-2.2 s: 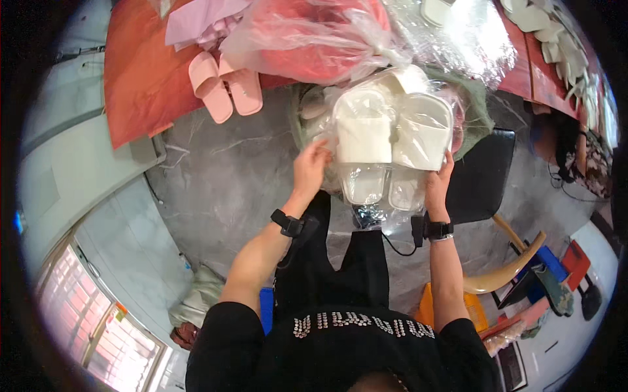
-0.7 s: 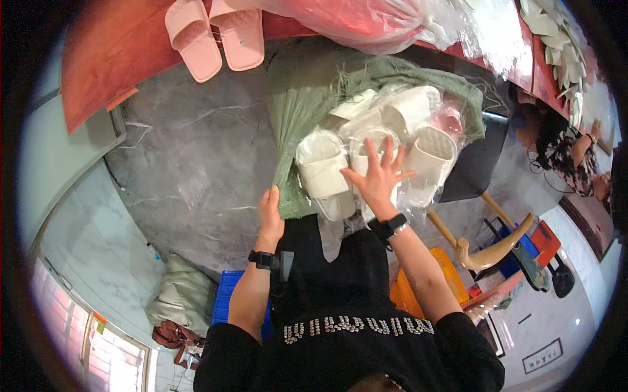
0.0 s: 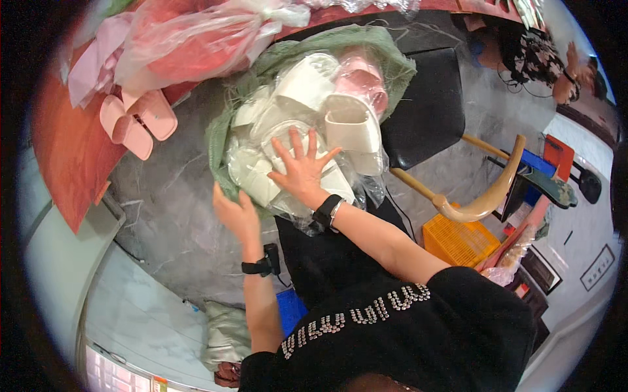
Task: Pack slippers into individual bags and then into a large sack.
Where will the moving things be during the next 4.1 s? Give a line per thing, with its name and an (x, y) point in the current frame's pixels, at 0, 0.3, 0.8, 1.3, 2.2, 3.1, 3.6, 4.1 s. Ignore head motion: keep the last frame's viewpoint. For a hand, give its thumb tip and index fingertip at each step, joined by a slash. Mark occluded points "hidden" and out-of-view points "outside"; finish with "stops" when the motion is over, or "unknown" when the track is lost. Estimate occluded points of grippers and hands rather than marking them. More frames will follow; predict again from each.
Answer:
bagged pair of white slippers: (289, 174) (296, 171) (296, 177) (281, 185) (258, 178) (258, 178) (258, 178) (259, 157)
left hand: (243, 192)/(225, 184) (312, 164)/(300, 140) (295, 162)/(286, 138) (263, 156)/(256, 134) (308, 177)/(324, 156) (301, 174)/(319, 155) (344, 188)/(357, 179) (313, 186)/(324, 164)
right hand: (274, 176)/(275, 142) (292, 171)/(292, 149) (374, 129)/(365, 127) (367, 138)/(359, 135) (358, 157)/(361, 145) (345, 213)/(339, 194) (352, 218)/(345, 201) (358, 222)/(348, 204)

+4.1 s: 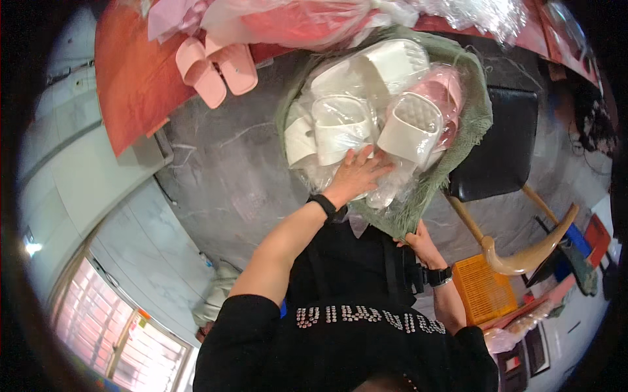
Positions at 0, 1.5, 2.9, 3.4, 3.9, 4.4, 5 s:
bagged pair of white slippers: (332, 139) (341, 153) (322, 200) (354, 233) (437, 299) (519, 310) (580, 253)
green woven sack filled with slippers: (385, 127) (391, 137) (384, 196) (396, 261) (435, 310) (502, 322) (571, 264)
left hand: (374, 185)/(392, 167) (297, 168)/(296, 165) (243, 166)/(262, 163) (320, 185)/(331, 190) (473, 260)/(466, 261) (553, 269)/(545, 271) (599, 216)/(593, 218)
right hand: (404, 236)/(401, 214) (493, 120)/(483, 114) (473, 231)/(472, 216) (419, 296)/(424, 287) (426, 339)/(432, 334) (465, 359)/(469, 355) (549, 305)/(551, 300)

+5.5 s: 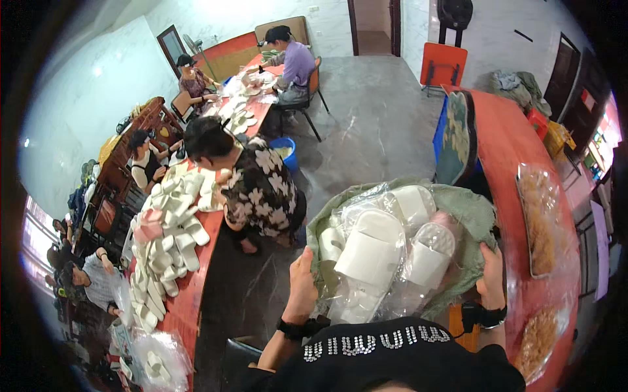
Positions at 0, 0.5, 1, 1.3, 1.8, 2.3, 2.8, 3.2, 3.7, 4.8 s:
bagged pair of white slippers: (361, 260) (360, 141) (364, 104) (367, 84) (374, 72) (371, 56) (347, 47) (324, 42) (310, 48) (308, 64)
green woven sack filled with slippers: (400, 253) (385, 152) (382, 111) (386, 92) (388, 78) (379, 59) (358, 49) (332, 44) (313, 53) (313, 68)
left hand: (307, 250)/(322, 252) (319, 143)/(329, 148) (336, 94)/(341, 99) (342, 76)/(349, 80) (353, 66)/(359, 69) (353, 50)/(356, 53) (333, 48)/(337, 50) (315, 50)/(318, 51) (302, 59)/(303, 62) (300, 76)/(301, 79)
right hand: (483, 244)/(479, 232) (443, 149)/(441, 146) (433, 115)/(437, 117) (427, 94)/(430, 96) (421, 77)/(425, 78) (406, 53)/(411, 55) (377, 38)/(376, 40) (342, 30)/(341, 31) (316, 43)/(314, 45) (317, 55)/(315, 57)

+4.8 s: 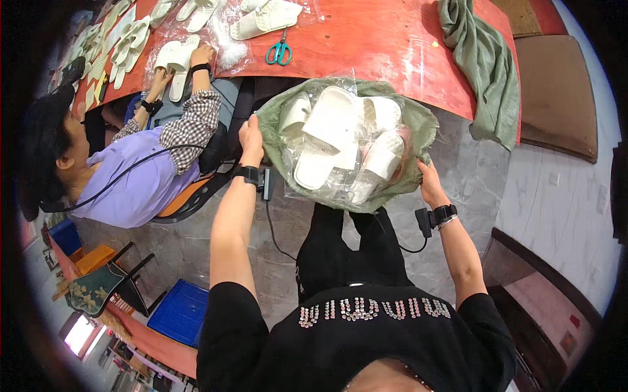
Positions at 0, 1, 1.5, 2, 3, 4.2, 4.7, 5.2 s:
bagged pair of white slippers: (319, 132) (321, 141) (323, 148) (347, 134) (321, 137) (332, 125) (296, 130) (296, 130)
green woven sack filled with slippers: (343, 145) (353, 144) (357, 144) (357, 139) (350, 136) (349, 134) (335, 128) (333, 132)
left hand: (254, 116)/(256, 118) (343, 147)/(337, 121) (336, 155)/(333, 132) (367, 140)/(365, 117) (281, 147)/(264, 145) (266, 142)/(265, 138) (256, 169)/(253, 169) (278, 159)/(267, 153)
right hand: (418, 161)/(416, 152) (395, 93)/(396, 91) (388, 93)/(385, 92) (372, 87)/(371, 85) (417, 120)/(415, 96) (430, 131)/(425, 124) (400, 83)/(393, 79) (402, 71)/(399, 70)

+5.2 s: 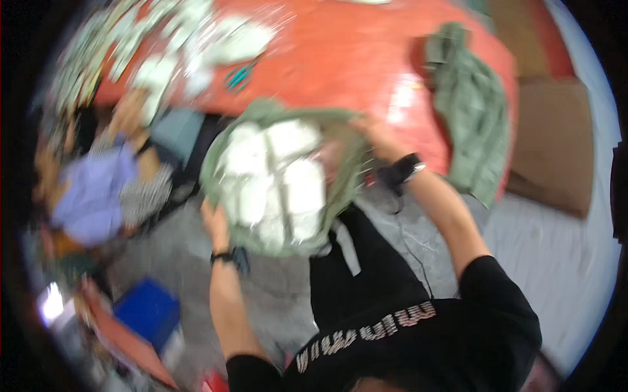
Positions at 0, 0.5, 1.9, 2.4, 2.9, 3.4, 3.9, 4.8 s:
empty green woven sack: (469, 110) (482, 113) (392, 243) (320, 352) (264, 355) (208, 364) (158, 310) (106, 270)
left hand: (228, 196)/(221, 187) (215, 214)/(204, 204) (379, 324)/(371, 310) (341, 371)/(326, 357) (259, 369)/(253, 361) (212, 358)/(213, 351) (153, 324)/(154, 317) (117, 282)/(122, 280)
right hand: (361, 120)/(361, 117) (452, 172)/(451, 169) (397, 263)/(391, 259) (329, 365)/(333, 359) (250, 358)/(249, 347) (205, 368)/(204, 360) (144, 304)/(150, 299) (92, 269)/(90, 262)

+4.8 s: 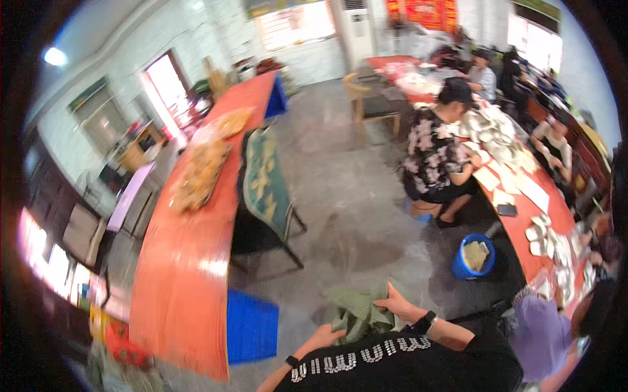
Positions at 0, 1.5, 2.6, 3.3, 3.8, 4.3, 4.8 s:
empty green woven sack: (361, 314) (351, 165) (322, 108) (316, 77) (324, 77) (325, 60) (327, 61)
left hand: (345, 333)/(341, 332) (341, 182)/(342, 168) (314, 92)/(309, 88) (315, 75)/(313, 71) (311, 77)/(312, 78) (320, 55)/(320, 53) (317, 56)/(320, 54)
right hand: (373, 300)/(374, 289) (339, 161)/(340, 160) (325, 104)/(322, 106) (313, 73)/(309, 79) (312, 71)/(311, 71) (333, 52)/(334, 54) (342, 59)/(342, 58)

